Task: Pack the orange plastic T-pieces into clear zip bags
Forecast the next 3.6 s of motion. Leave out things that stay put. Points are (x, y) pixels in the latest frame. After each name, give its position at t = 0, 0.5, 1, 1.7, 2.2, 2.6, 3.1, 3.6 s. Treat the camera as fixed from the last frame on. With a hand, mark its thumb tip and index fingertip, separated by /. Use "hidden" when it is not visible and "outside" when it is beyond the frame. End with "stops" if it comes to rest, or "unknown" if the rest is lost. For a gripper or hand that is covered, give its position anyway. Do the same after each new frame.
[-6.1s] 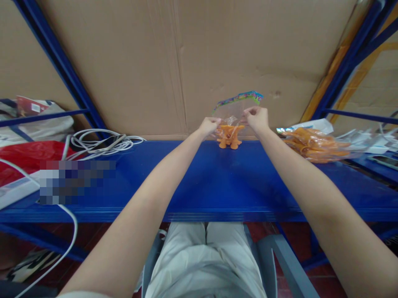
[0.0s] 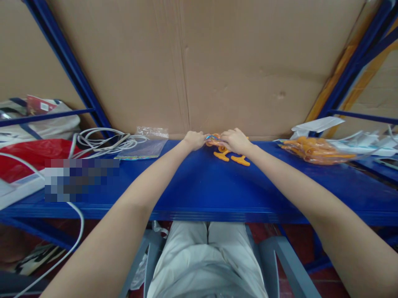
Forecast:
clear zip bag with colorful top strip: (213, 140) (211, 133) (211, 128) (216, 125) (215, 117) (212, 111) (192, 89) (144, 125)
left hand: (208, 139)/(209, 136) (203, 138)/(196, 135) (205, 131)/(199, 128) (202, 128)/(202, 126) (204, 122)/(203, 125) (200, 115)/(197, 117) (161, 88)/(174, 89) (125, 120)/(130, 118)
right hand: (219, 141)/(218, 141) (226, 124)/(225, 128) (222, 112)/(221, 116) (225, 120)/(224, 122) (222, 105)/(224, 109) (223, 99)/(226, 101) (205, 94)/(209, 92) (222, 146)/(216, 145)

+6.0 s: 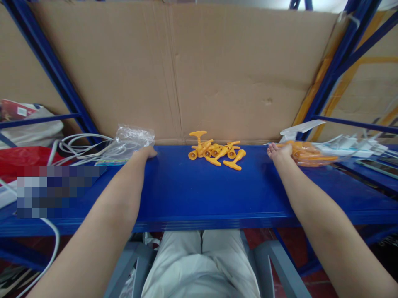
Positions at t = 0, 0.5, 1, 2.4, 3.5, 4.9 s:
clear zip bag with colorful top strip: (306, 152) (305, 153) (306, 152) (211, 133) (216, 129) (219, 107)
right hand: (288, 145)/(278, 140) (292, 149)/(284, 145) (289, 145)/(287, 142) (222, 134)/(223, 128) (229, 107)/(234, 109) (224, 99)/(227, 102)

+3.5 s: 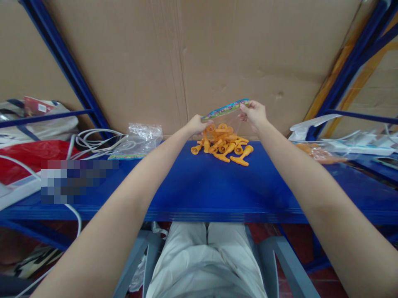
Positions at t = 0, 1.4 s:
clear zip bag with colorful top strip: (224, 123) (228, 101)
left hand: (213, 123)/(210, 124) (206, 99)/(207, 98)
right hand: (237, 101)/(241, 103) (232, 93)/(235, 96)

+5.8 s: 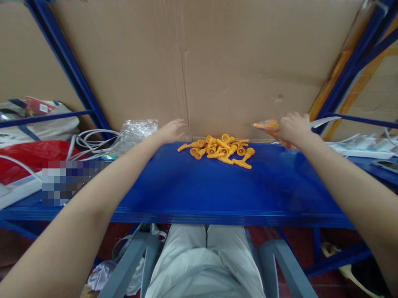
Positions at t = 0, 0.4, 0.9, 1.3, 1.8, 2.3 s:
clear zip bag with colorful top strip: (278, 132) (213, 123) (216, 127) (219, 124) (217, 128) (219, 118)
left hand: (184, 134)/(187, 125) (205, 138)/(204, 119) (210, 127)/(209, 123) (211, 120)/(211, 118) (206, 117)/(208, 123) (207, 102)/(209, 106)
right hand: (273, 129)/(280, 128) (230, 121)/(223, 115) (222, 128)/(219, 123) (223, 122)/(223, 116) (227, 121)/(230, 121) (229, 104)/(232, 108)

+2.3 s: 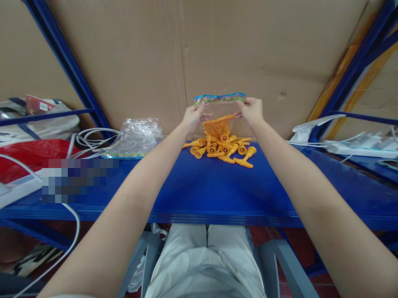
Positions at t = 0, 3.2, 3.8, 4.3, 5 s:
clear zip bag with colorful top strip: (220, 116) hidden (134, 136) stops
orange plastic T-piece: hidden (223, 147) (217, 125) (209, 95) (216, 102)
right hand: (230, 102)/(233, 105) (227, 150)/(220, 147) (216, 95)/(212, 95) (210, 93)/(208, 95) (214, 100)/(216, 103)

